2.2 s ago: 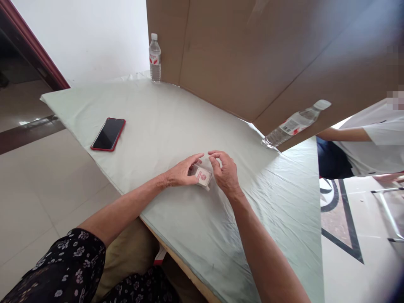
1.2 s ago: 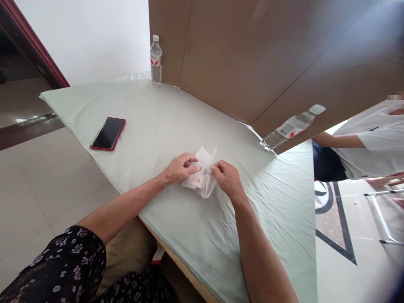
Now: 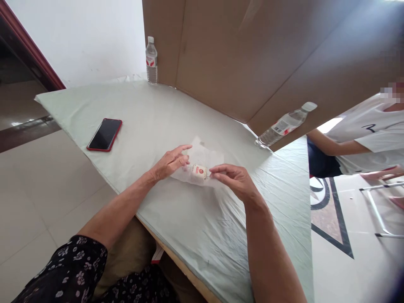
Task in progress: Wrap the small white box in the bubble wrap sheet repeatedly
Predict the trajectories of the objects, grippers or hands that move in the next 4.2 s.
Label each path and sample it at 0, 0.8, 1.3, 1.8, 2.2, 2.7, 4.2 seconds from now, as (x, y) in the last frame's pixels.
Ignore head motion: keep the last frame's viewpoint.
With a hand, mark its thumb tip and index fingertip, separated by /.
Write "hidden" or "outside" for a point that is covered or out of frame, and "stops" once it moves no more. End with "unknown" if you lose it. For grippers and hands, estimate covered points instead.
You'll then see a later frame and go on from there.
small white box with red logo: (199, 173) (214, 171) (240, 184) (240, 184) (240, 184) (240, 184) (244, 185)
bubble wrap sheet: (201, 164) (196, 177) stops
left hand: (189, 158)/(193, 150) (179, 182)/(188, 165) (186, 173)/(189, 158) (185, 185)/(188, 161) (186, 184)/(187, 158) (187, 185)/(190, 157) (185, 178)/(191, 160)
right hand: (211, 175)/(207, 173) (212, 177)/(214, 164) (226, 183)/(228, 171) (200, 185)/(206, 165) (203, 186)/(209, 167) (202, 189)/(208, 168) (240, 190)/(244, 178)

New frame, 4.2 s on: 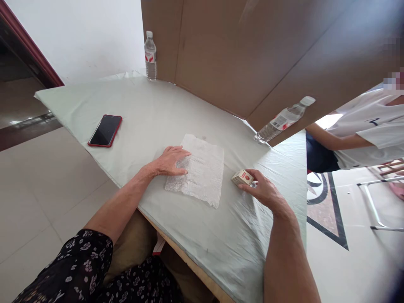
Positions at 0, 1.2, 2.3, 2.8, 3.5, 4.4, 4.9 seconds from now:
small white box with red logo: (242, 178) (198, 168) (199, 164) (198, 165) (198, 167) (195, 167) (199, 171)
bubble wrap sheet: (198, 170) (198, 170) (202, 156) (201, 154) (202, 157) stops
left hand: (185, 172)/(191, 156) (180, 171)/(188, 159) (196, 171)/(197, 159) (196, 163)/(191, 164) (195, 161)/(191, 162) (182, 161)/(186, 155) (177, 159)/(173, 153)
right hand: (239, 184)/(244, 173) (200, 176)/(200, 162) (207, 168)/(207, 170) (204, 165)/(205, 169) (204, 164)/(204, 166) (195, 172)/(190, 166) (194, 171)/(190, 167)

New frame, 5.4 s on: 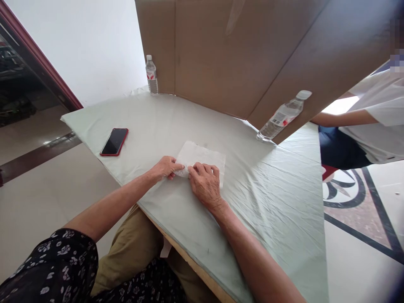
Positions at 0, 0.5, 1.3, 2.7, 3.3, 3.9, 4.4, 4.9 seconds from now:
left hand: (183, 166)/(180, 167) (185, 168)/(185, 166) (194, 171)/(197, 173) (198, 176)/(200, 175) (195, 176)/(200, 165) (196, 177)/(201, 170) (196, 177)/(203, 169) (196, 175)/(197, 161)
right hand: (192, 173)/(189, 169) (191, 173)/(190, 171) (203, 174)/(197, 170) (207, 170)/(218, 156) (205, 177)/(200, 162) (210, 166)/(212, 160) (197, 155)/(203, 157) (200, 155)/(201, 154)

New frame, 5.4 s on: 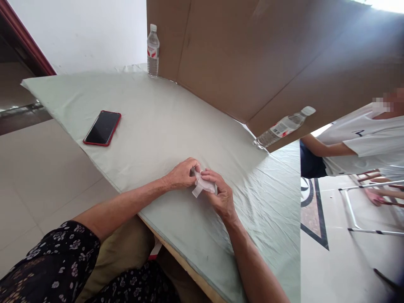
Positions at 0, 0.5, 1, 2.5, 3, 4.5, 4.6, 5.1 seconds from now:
left hand: (195, 179)/(198, 173) (197, 186)/(204, 175) (204, 187)/(207, 179) (204, 183)/(208, 174) (203, 184)/(207, 175) (200, 173)/(203, 176) (200, 171)/(202, 174) (190, 167)/(197, 155)
right hand: (201, 186)/(200, 179) (209, 181)/(207, 176) (213, 175)/(210, 171) (205, 182)/(211, 166) (213, 170)/(211, 163) (195, 188)/(204, 167) (196, 186)/(203, 167) (206, 183)/(213, 165)

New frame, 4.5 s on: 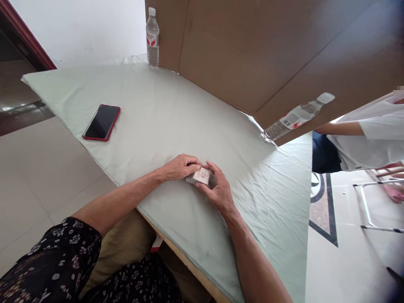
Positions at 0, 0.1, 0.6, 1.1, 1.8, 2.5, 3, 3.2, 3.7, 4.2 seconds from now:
left hand: (201, 168)/(204, 171) (201, 165)/(203, 169) (191, 161)/(198, 150) (195, 179)/(206, 155) (190, 164)/(197, 144) (180, 153)/(187, 151) (181, 154)/(188, 151) (182, 155)/(188, 152) (182, 155)/(189, 151) (186, 157)/(193, 153)
right hand: (196, 183)/(205, 162) (196, 181)/(205, 162) (207, 178)/(215, 159) (201, 181)/(212, 159) (219, 173)/(219, 159) (230, 167)/(221, 161) (229, 166)/(221, 161) (228, 167)/(221, 161) (225, 167)/(219, 161) (224, 169)/(219, 162)

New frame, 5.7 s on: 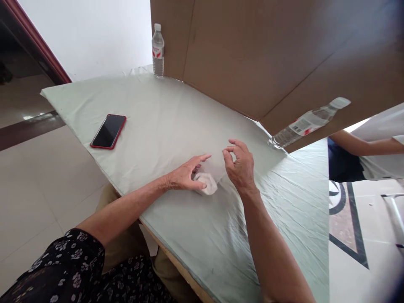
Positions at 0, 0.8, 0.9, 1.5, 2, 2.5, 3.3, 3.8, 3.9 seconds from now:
small white box with red logo: (205, 183) (199, 183) (200, 182) (206, 177) (206, 177) (206, 177) (239, 175) (259, 185) (259, 185)
bubble wrap sheet: (211, 176) (207, 172) (207, 171) (212, 167) (211, 166) (209, 166) (205, 179) stops
left hand: (204, 186)/(211, 155) (203, 166)/(207, 162) (203, 165)/(205, 161) (191, 162)/(189, 165) (186, 157)/(190, 153) (197, 161)/(200, 157) (197, 189)/(203, 161) stops
right hand: (225, 151)/(222, 152) (206, 170)/(214, 178) (213, 171)/(216, 178) (230, 168)/(231, 175) (231, 165)/(227, 166) (216, 185)/(211, 179) (233, 180)/(238, 167) (224, 181)/(221, 174) (220, 175)/(214, 170)

